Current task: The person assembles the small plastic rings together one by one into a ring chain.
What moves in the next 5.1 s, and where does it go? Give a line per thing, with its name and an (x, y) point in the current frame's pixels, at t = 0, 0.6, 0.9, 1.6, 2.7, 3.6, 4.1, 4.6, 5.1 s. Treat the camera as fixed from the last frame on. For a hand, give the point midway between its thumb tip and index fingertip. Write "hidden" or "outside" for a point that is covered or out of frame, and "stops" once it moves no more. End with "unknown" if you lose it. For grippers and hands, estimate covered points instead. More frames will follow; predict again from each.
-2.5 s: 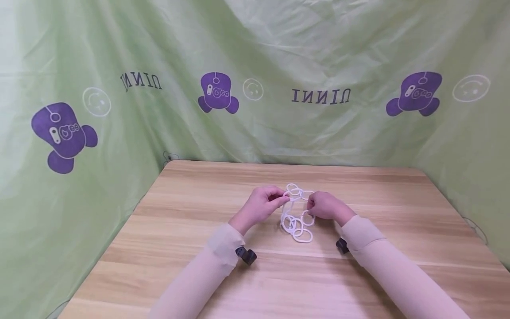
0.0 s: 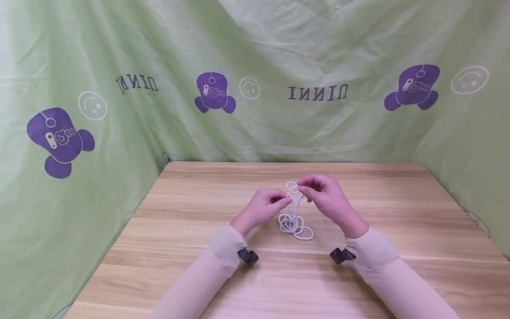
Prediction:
white plastic ring: (296, 195) (293, 194) (293, 195) (294, 196) (294, 202) (297, 207) stops
white plastic ring: (307, 193) (307, 193) (307, 193) (313, 196) (310, 205) (309, 210) (306, 213) (306, 211) (300, 199)
left hand: (291, 202) (286, 195) (286, 196) (286, 197) (288, 200) (293, 205) (297, 210) (300, 215) (294, 207)
right hand: (299, 188) (307, 199) (313, 199) (319, 201) (312, 197) (309, 199) (302, 202) (302, 198) (303, 189)

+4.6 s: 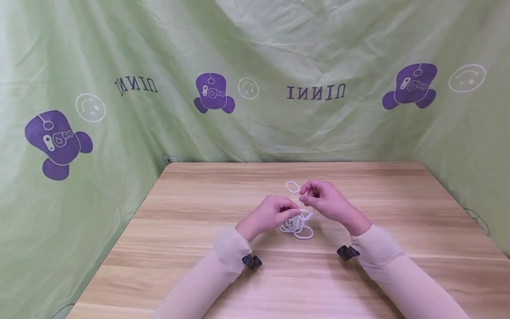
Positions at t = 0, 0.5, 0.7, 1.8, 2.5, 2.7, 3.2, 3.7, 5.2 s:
white plastic ring: (306, 210) (300, 198) (297, 197) (292, 194) (292, 194) (292, 194) (292, 194) (291, 194) (294, 199)
white plastic ring: (292, 187) (292, 187) (292, 187) (292, 187) (293, 189) (295, 190) (302, 192) (304, 189) (304, 200)
left hand: (300, 214) (294, 206) (292, 203) (284, 194) (285, 194) (285, 195) (285, 196) (285, 196) (289, 201)
right hand: (302, 197) (303, 189) (302, 189) (293, 193) (296, 196) (299, 198) (303, 193) (309, 182) (303, 187)

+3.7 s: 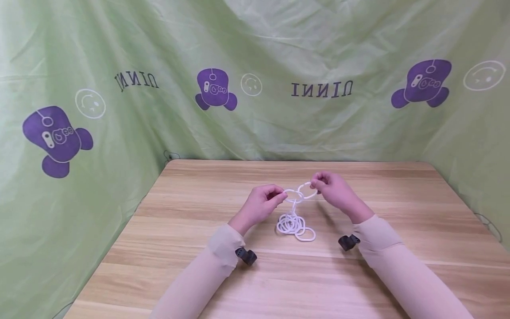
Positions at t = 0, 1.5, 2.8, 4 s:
white plastic ring chain: (292, 223) (293, 225) (298, 217) (309, 221)
white plastic ring: (295, 206) hidden (302, 207) (334, 208)
white plastic ring: (293, 196) (297, 201) (308, 197) (345, 196)
white plastic ring: (308, 190) (306, 202) (315, 184) (356, 185)
left hand: (287, 197) (291, 202) (316, 244) (261, 228)
right hand: (313, 183) (306, 188) (320, 172) (363, 172)

